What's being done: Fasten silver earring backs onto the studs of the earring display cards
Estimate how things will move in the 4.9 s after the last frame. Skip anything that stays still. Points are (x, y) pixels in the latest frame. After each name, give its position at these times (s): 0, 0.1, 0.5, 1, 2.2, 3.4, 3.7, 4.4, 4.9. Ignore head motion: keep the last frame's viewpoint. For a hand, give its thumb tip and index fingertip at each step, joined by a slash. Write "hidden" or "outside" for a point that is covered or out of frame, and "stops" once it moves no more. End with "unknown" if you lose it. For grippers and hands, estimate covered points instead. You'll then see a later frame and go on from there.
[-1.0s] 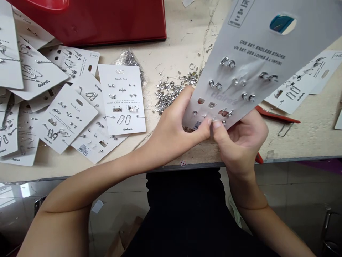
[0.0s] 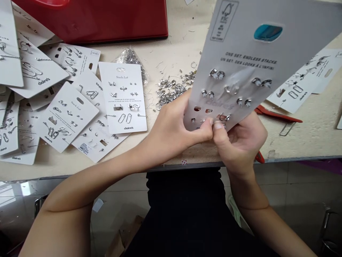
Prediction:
white earring display card with silver studs: (239, 75) (236, 77) (239, 71) (243, 75) (241, 71) (239, 66) (237, 65) (225, 63) (211, 96)
left hand: (216, 120)/(207, 111) (215, 121)/(205, 114) (219, 120)/(212, 108) (212, 123)/(215, 106) (224, 123)/(217, 102) (235, 112)/(217, 89) (231, 113)/(216, 88) (219, 101)/(187, 72) (227, 100)/(195, 84)
right hand: (211, 124)/(211, 122) (211, 124)/(211, 123) (213, 124)/(214, 114) (213, 122)/(213, 119) (213, 121)/(218, 108) (210, 123)/(213, 105) (210, 120)/(213, 103) (228, 107)/(232, 101) (231, 128)/(235, 118)

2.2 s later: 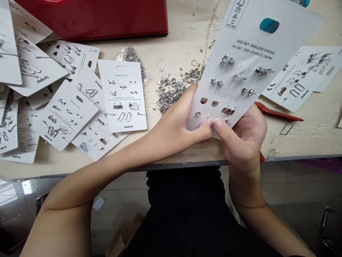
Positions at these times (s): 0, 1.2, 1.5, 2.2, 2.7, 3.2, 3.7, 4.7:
white earring display card with silver studs: (242, 69) (240, 63) (237, 61) (226, 60) (211, 94) (211, 111) (203, 108) (203, 110)
left hand: (224, 121)/(217, 100) (235, 110)/(218, 87) (231, 111)/(216, 86) (219, 99)/(187, 70) (227, 97)/(195, 82) (227, 108)/(195, 102) (222, 102)/(192, 91) (205, 112)/(199, 96)
right hand: (213, 119)/(219, 106) (210, 121)/(213, 103) (210, 118)/(213, 101) (229, 105)/(233, 99) (231, 126)/(235, 116) (204, 119)/(205, 103) (193, 110)/(205, 97) (192, 114)/(215, 105)

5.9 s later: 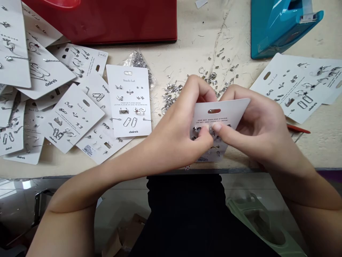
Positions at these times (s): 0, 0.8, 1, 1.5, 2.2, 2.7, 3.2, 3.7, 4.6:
white earring display card with silver studs: (214, 128) (218, 114) (217, 116) (218, 118) (220, 116) (221, 117) (219, 117) (219, 118) (213, 121)
left hand: (210, 128)/(212, 108) (219, 120)/(216, 108) (211, 117)/(212, 107) (201, 114)/(211, 110) (203, 114)/(211, 110) (202, 116)/(213, 115) (207, 118)/(213, 114) (209, 119)/(214, 115) (203, 125)/(204, 123)
right hand: (203, 131)/(226, 123) (220, 123)/(226, 104) (214, 124)/(224, 116) (220, 122)/(225, 124) (215, 124)/(220, 116) (217, 125)/(223, 119) (213, 123)/(223, 119) (211, 126)/(225, 121) (202, 127)/(224, 125)

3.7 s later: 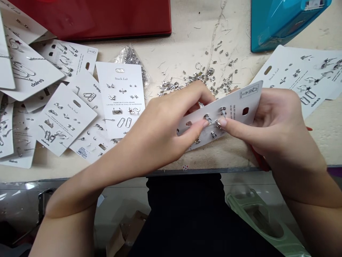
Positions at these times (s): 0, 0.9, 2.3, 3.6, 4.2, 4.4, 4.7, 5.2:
white earring display card with silver studs: (216, 118) (209, 121) (212, 118) (211, 122) (210, 120) (211, 120) (211, 120) (213, 124)
left hand: (205, 119)/(210, 114) (199, 125)/(200, 123) (206, 121)/(195, 118) (211, 124)/(196, 123) (208, 123)/(197, 122) (211, 123)/(197, 122) (212, 123)/(196, 122) (211, 126)/(199, 125)
right hand: (208, 126)/(223, 121) (198, 127)/(222, 125) (206, 124)/(231, 128) (207, 133)/(228, 133) (209, 127)/(223, 124) (213, 129)/(223, 125) (211, 125)/(215, 121) (210, 129)/(229, 128)

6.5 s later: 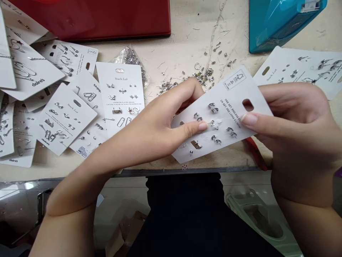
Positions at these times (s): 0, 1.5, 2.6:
white earring display card with silver studs: (218, 118) (215, 82) (225, 83)
left hand: (230, 129)/(197, 120) (205, 95)/(197, 91) (220, 105)/(200, 82)
right hand: (230, 117)/(230, 127) (212, 126)/(210, 98) (227, 112)/(221, 119)

